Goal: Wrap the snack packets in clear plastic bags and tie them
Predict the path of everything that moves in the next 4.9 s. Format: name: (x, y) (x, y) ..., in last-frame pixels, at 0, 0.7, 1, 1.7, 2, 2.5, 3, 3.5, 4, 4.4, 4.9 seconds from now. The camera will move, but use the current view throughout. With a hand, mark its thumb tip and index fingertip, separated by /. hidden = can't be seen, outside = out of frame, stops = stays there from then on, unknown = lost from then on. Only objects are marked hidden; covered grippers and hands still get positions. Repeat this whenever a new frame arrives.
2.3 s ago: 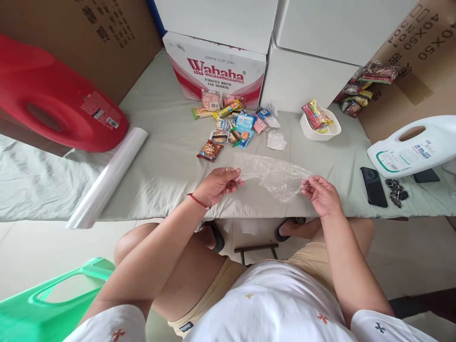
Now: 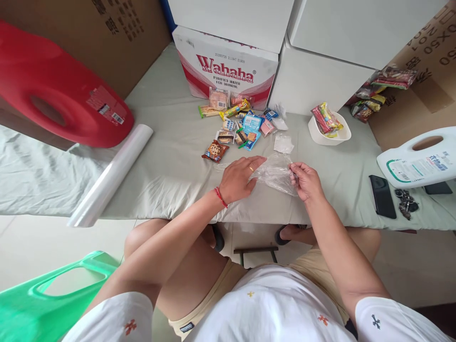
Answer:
clear plastic wrap sheet: (274, 175) (268, 172) (263, 170) (259, 167) (266, 171) (274, 191) (276, 184) (276, 192) (269, 181) (261, 171) (280, 165)
left hand: (255, 179)/(265, 163) (241, 189)/(243, 196) (229, 183)/(236, 188) (245, 177)/(243, 176) (238, 182)/(240, 184) (238, 181)/(244, 176) (243, 188)/(246, 182) (241, 207)/(253, 192) (235, 207)/(247, 185) (226, 163)/(227, 157) (237, 150)/(242, 158)
right hand: (288, 164)/(291, 167) (294, 157)/(299, 157) (297, 154)/(301, 155) (271, 168)/(272, 167) (297, 181)/(301, 179) (301, 192)/(301, 195) (314, 199)/(307, 194) (293, 150)/(291, 164) (251, 141)/(245, 131) (238, 135)/(229, 121) (237, 135)/(230, 122)

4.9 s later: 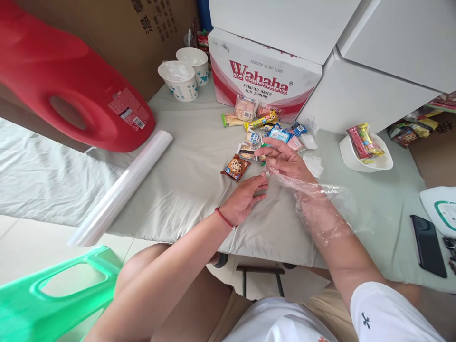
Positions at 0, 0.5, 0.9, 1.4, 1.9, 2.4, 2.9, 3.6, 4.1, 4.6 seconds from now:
clear plastic wrap sheet: (317, 201) (308, 191) (295, 181) (301, 208) (305, 220) (303, 215) (305, 225) (297, 216) (300, 212) (294, 217)
left hand: (265, 172)/(268, 180) (263, 174)/(257, 174) (260, 173)/(257, 173) (257, 169)/(251, 168) (283, 197)/(283, 200) (271, 178)/(271, 166) (292, 188)/(287, 188) (260, 171)/(269, 160) (278, 180)/(281, 185) (278, 192)/(277, 183)
right hand: (270, 160)/(261, 140) (302, 158)/(296, 155) (313, 203)/(310, 198) (271, 237)/(265, 235) (256, 234)/(247, 226) (260, 239)/(251, 234) (259, 242)/(250, 240) (257, 228)/(250, 222) (263, 235)/(256, 228) (236, 268)/(237, 262)

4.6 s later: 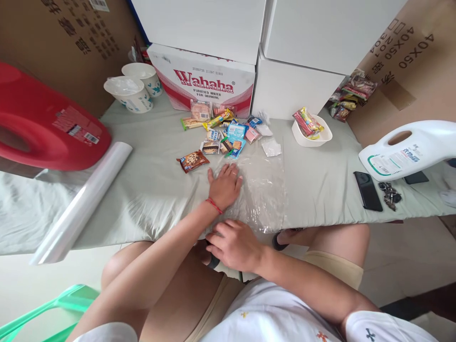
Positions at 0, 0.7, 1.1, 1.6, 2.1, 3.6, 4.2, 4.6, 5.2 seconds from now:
clear plastic wrap sheet: (258, 193) (256, 194) (254, 194) (249, 199) (250, 196) (247, 203) stops
light blue biscuit packet: (237, 137) (237, 137) (237, 137) (235, 137) (235, 134) (242, 186) (246, 188) (237, 190) (248, 184)
left hand: (241, 176)/(242, 170) (241, 184)/(236, 169) (238, 187)/(232, 171) (237, 188)/(232, 172) (237, 188)/(232, 173) (228, 183)/(226, 170) (225, 184)/(226, 171) stops
right hand: (210, 245)/(212, 241) (291, 177)/(288, 177) (272, 173)/(269, 165) (238, 144)/(243, 144) (238, 130)/(242, 129) (248, 195)/(244, 177) (256, 193)/(253, 182) (243, 186)/(235, 189) (251, 188)/(246, 184)

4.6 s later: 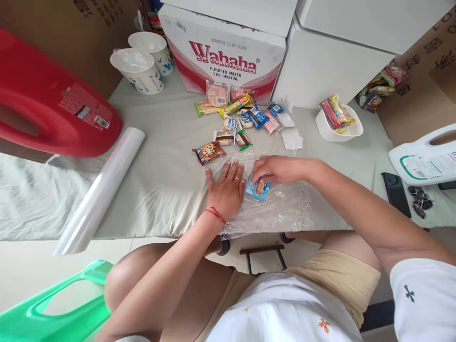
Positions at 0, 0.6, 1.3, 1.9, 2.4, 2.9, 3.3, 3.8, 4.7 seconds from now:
light blue biscuit packet: (258, 188) (270, 181) (262, 183) (262, 183) (262, 183) (262, 183) (262, 183) (261, 184) (266, 184)
small green-edged snack packet: (242, 140) (242, 140) (243, 141) (254, 138) (269, 165) (262, 180) stops
left hand: (244, 180)/(244, 165) (243, 179)/(243, 165) (243, 180)/(243, 164) (243, 180)/(243, 165) (244, 180)/(243, 164) (241, 177)/(240, 163) (235, 177)/(234, 160) (236, 174)/(233, 149) (254, 186)/(265, 184)
right hand: (264, 184)/(255, 186) (272, 186)/(267, 181) (254, 147)/(238, 136) (264, 146)/(250, 135) (270, 174)/(261, 159) (266, 159)/(260, 146) (262, 160)/(260, 159) (268, 180)/(258, 182) (287, 233)/(275, 227)

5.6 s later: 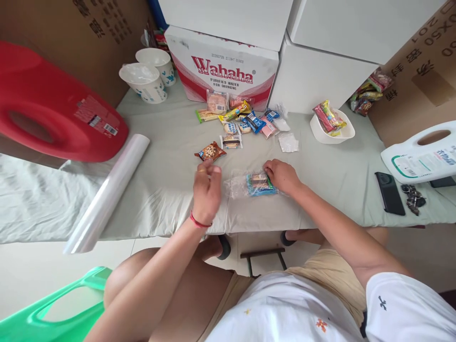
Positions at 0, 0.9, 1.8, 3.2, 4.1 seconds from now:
clear plastic wrap sheet: (253, 185) (265, 188) (253, 182) (261, 186) (259, 184)
right hand: (268, 169)/(266, 172) (279, 180)/(282, 179) (250, 192)/(246, 181) (266, 190)/(264, 178) (278, 195)/(261, 180)

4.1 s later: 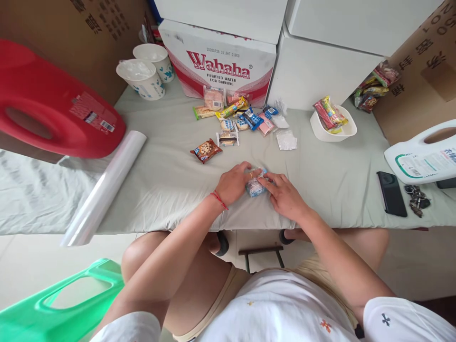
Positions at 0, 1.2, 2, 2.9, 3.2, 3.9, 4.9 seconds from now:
clear plastic wrap sheet: (256, 182) (271, 188) (357, 124) stops
light blue biscuit packet: (256, 183) (271, 188) (360, 125) stops
white paper bowl with blue print: (141, 79) (141, 79) (141, 79) (131, 78) (174, 106) (233, 163) (225, 151)
clear plastic bowl cover: (136, 69) (136, 69) (136, 69) (118, 67) (170, 99) (234, 165) (290, 104)
left hand: (247, 177)/(258, 170) (268, 194)/(262, 201) (246, 187)/(255, 183) (218, 177)/(226, 177) (179, 144)/(187, 144) (245, 175)/(229, 145) (228, 152)/(214, 140)
right hand: (273, 193)/(256, 179) (276, 192)/(276, 201) (318, 147)/(317, 158) (149, 86)/(149, 85) (207, 128)/(202, 133) (243, 172)/(233, 154) (295, 110)/(303, 111)

